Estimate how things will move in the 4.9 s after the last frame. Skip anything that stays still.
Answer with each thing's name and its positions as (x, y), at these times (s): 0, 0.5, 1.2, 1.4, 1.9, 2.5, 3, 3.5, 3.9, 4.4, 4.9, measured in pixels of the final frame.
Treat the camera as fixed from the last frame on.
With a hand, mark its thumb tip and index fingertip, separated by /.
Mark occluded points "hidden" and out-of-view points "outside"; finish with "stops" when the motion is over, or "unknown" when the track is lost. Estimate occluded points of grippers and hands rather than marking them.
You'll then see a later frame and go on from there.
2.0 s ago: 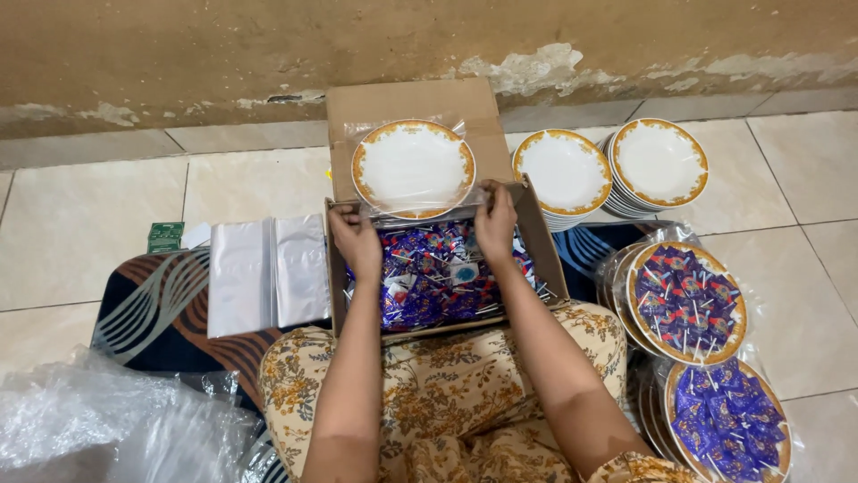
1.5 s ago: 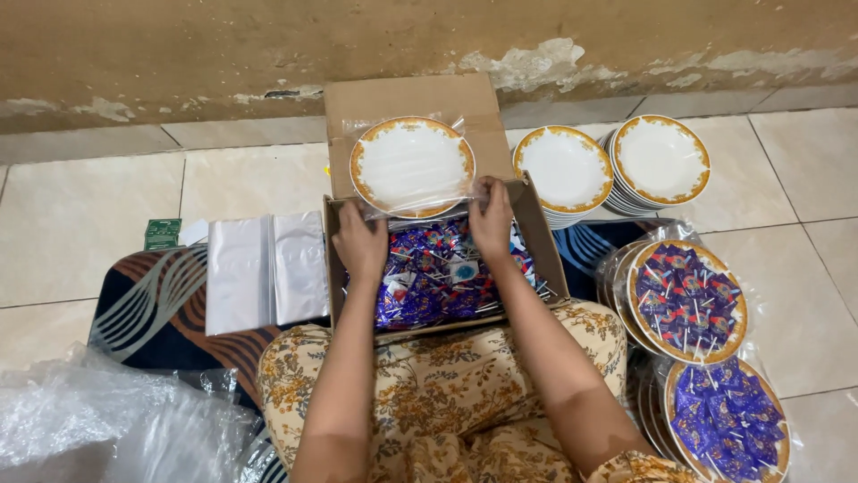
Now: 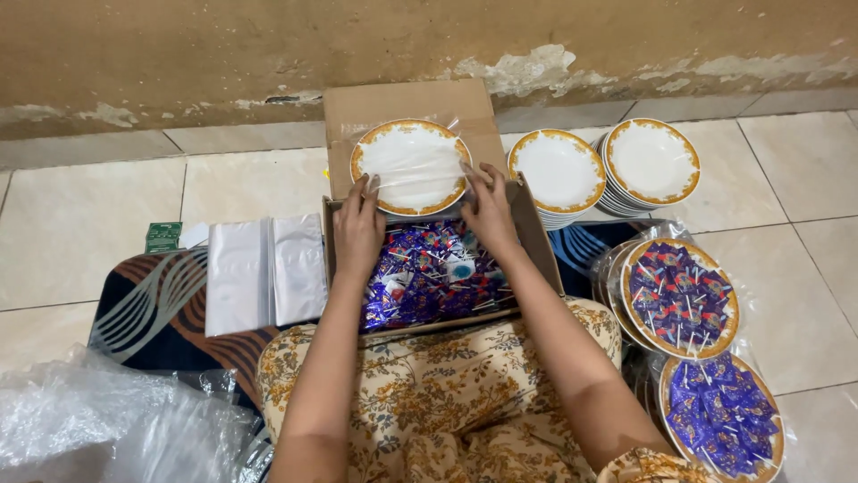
purple wrapped lollipop: hidden hidden hidden hidden (426, 264) (424, 262) (408, 202) (413, 193) (432, 190) (402, 167) (387, 157)
left hand: (374, 212)/(377, 184) (357, 245)/(361, 235) (394, 302)/(393, 290) (384, 288)/(388, 286) (401, 296)/(405, 296) (394, 286)/(399, 284) (382, 229)/(382, 231) (429, 220)/(415, 208) (447, 209)/(431, 197) (438, 184)/(408, 177) (431, 176)/(411, 165)
right hand: (465, 208)/(462, 174) (467, 240)/(467, 216) (426, 299)/(426, 297) (437, 278)/(440, 278) (443, 264)/(437, 266) (440, 267)/(437, 268) (431, 304)/(428, 287) (432, 302)/(428, 291) (440, 299)/(435, 291) (449, 277)/(444, 267) (469, 262)/(464, 257)

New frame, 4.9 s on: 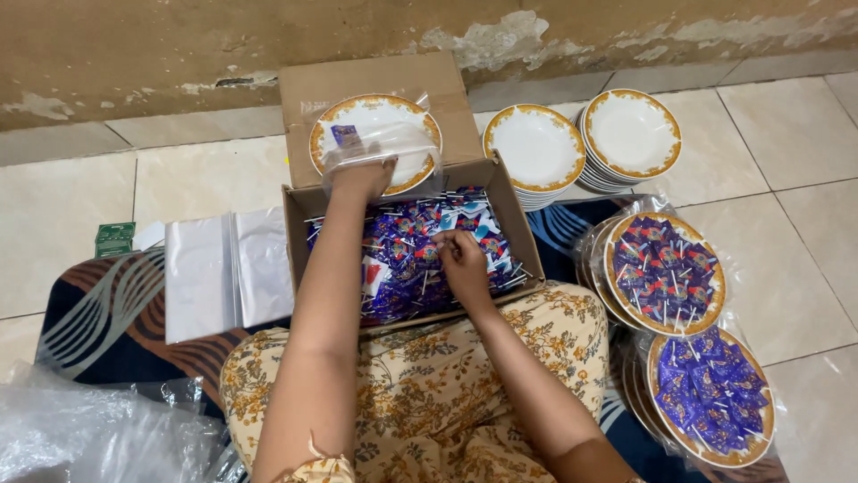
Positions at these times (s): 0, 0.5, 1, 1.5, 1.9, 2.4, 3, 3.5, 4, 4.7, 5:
purple wrapped lollipop: hidden hidden hidden hidden (398, 256) (377, 224) hidden hidden (385, 151) (385, 144) (384, 141)
left hand: (395, 156)/(374, 146) (399, 164)/(383, 151) (406, 188)/(409, 174) (373, 239)/(376, 233) (387, 249)/(390, 247) (378, 223)/(374, 213) (387, 177)/(379, 174) (388, 167)/(387, 161) (398, 176)/(394, 164) (397, 172)/(389, 162) (394, 172)/(386, 163)
right hand: (440, 246)/(434, 241) (438, 250)/(433, 240) (406, 292)/(403, 279) (404, 307)/(400, 291) (412, 262)/(412, 257) (416, 251)/(420, 242) (416, 259)/(413, 254) (407, 304)/(399, 287) (418, 263)/(415, 254) (429, 266)/(423, 248) (438, 263)/(432, 258)

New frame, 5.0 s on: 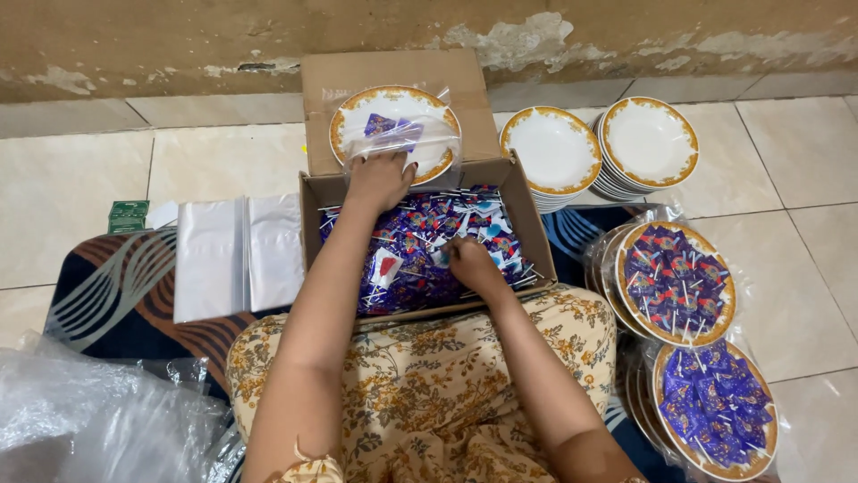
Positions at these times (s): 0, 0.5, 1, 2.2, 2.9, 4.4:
white plate with gold rim: (395, 136) (395, 136) (395, 136) (395, 136) (395, 136) (363, 133)
clear plastic bag: (398, 140) (398, 140) (398, 140) (398, 140) (398, 140) (366, 137)
purple wrapped lollipop: (406, 133) (410, 127) (402, 125) (371, 125) stops
purple wrapped lollipop: hidden hidden hidden (446, 229) (410, 153) (387, 138)
left hand: (414, 164)/(406, 155) (425, 158)/(410, 152) (426, 152)/(400, 158) (419, 242)/(414, 238) (396, 171)/(397, 165) (406, 176)/(373, 155)
right hand: (450, 258)/(444, 253) (439, 280)/(437, 271) (428, 286)/(430, 281) (450, 240)/(455, 227) (415, 287)/(418, 271) (423, 262)/(427, 249)

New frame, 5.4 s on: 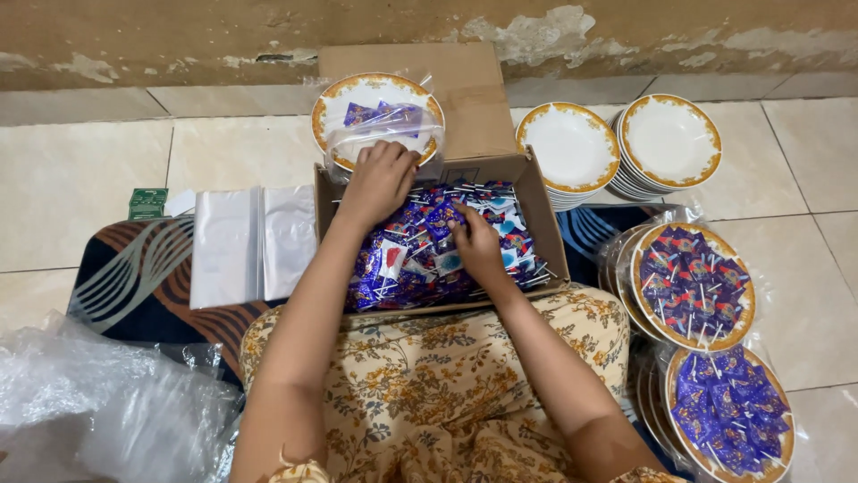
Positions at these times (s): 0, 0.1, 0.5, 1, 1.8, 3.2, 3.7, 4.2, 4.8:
purple wrapped lollipop: hidden hidden (397, 259) (375, 160) (393, 141) (387, 134) (387, 128) stops
left hand: (414, 170)/(417, 157) (414, 196)/(416, 185) (402, 241)/(401, 244) (350, 188)/(364, 178) (382, 173)/(380, 170) (398, 161)/(384, 161) (402, 148)/(391, 151) (396, 158)/(391, 152) (367, 197)/(376, 187)
right hand: (451, 224)/(452, 209) (456, 221)/(457, 204) (447, 220)/(444, 209) (423, 261)/(421, 256) (421, 269)/(419, 260) (422, 272)/(419, 262) (421, 274)/(419, 263) (419, 273)/(418, 263) (392, 257)/(382, 231)

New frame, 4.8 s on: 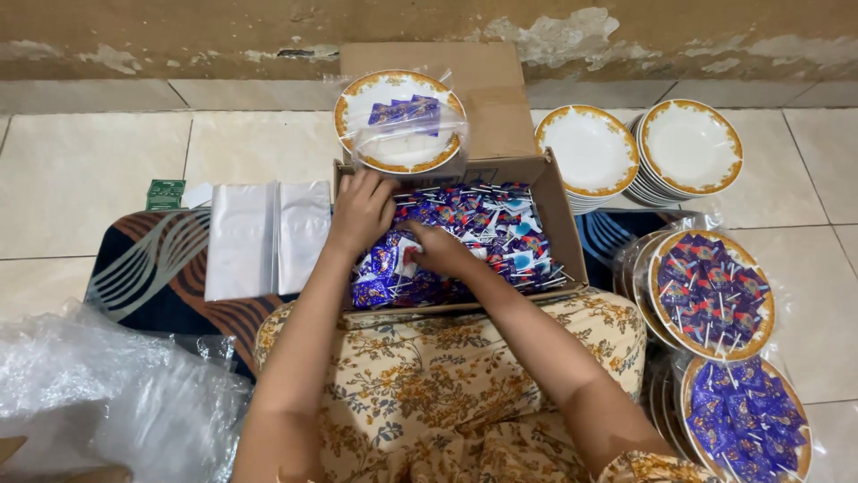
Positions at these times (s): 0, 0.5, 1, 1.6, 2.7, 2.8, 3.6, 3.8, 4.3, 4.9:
purple wrapped lollipop: hidden (440, 220) (400, 150) (392, 125) (400, 120) stops
purple wrapped lollipop: hidden hidden hidden hidden hidden hidden (415, 219) (420, 226) (418, 220) (431, 203)
left hand: (387, 196)/(396, 185) (422, 229)/(427, 240) (389, 171)/(392, 176) (399, 149)/(405, 141) (432, 165)/(425, 148) (430, 201)/(433, 188) (409, 215)/(407, 205) (414, 204)/(415, 200) (388, 203)/(401, 200) (394, 263)/(396, 263)
right hand: (408, 256)/(399, 230) (473, 223)/(468, 213) (471, 219)/(469, 211) (464, 233)/(459, 225) (453, 247)/(452, 241) (452, 251)/(450, 244) (442, 243)/(439, 233) (447, 237)/(443, 233) (452, 228)/(450, 224) (460, 225)/(456, 217)

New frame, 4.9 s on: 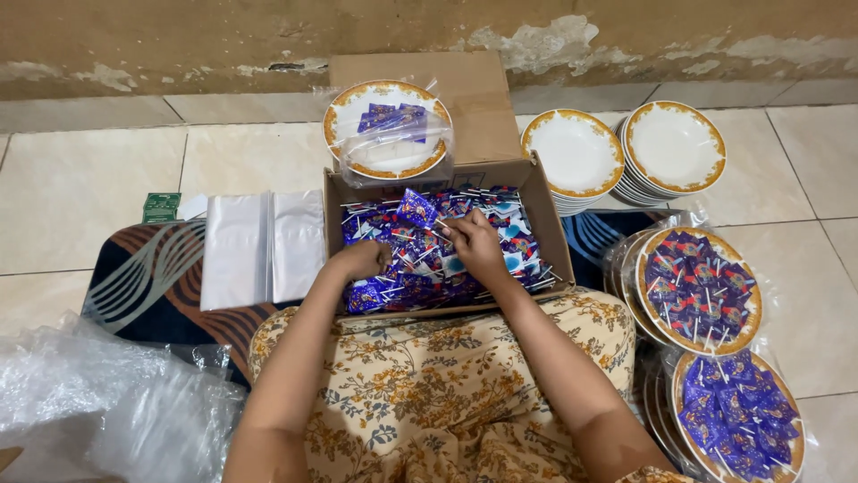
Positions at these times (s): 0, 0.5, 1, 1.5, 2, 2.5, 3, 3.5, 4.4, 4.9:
white plate with gold rim: (387, 129) (387, 129) (387, 129) (387, 129) (383, 129) (433, 126) stops
clear plastic bag: (390, 134) (390, 134) (390, 134) (390, 134) (386, 135) (436, 132) stops
purple wrapped lollipop: (417, 209) (404, 163) (405, 134) (399, 126) (442, 122) stops
purple wrapped lollipop: hidden (371, 226) (371, 234) (372, 234) (377, 234) (380, 237) (385, 226) (397, 228) (433, 164) (452, 130)
left hand: (384, 270)/(387, 270) (367, 234)/(363, 225) (369, 237)/(364, 227) (367, 239)/(364, 226) (368, 235)/(364, 229) (370, 237)/(368, 229) (373, 231)/(369, 225) (381, 233)/(381, 226) (389, 270)/(393, 254) (371, 246)/(376, 238)
right hand: (447, 230)/(442, 223) (427, 194)/(429, 187) (397, 157)/(400, 155) (396, 151)/(399, 155) (405, 183)/(399, 169) (446, 176)/(443, 164) (408, 242)/(407, 233) (424, 240)/(423, 238) (447, 144)/(452, 148) (435, 170)/(431, 163)

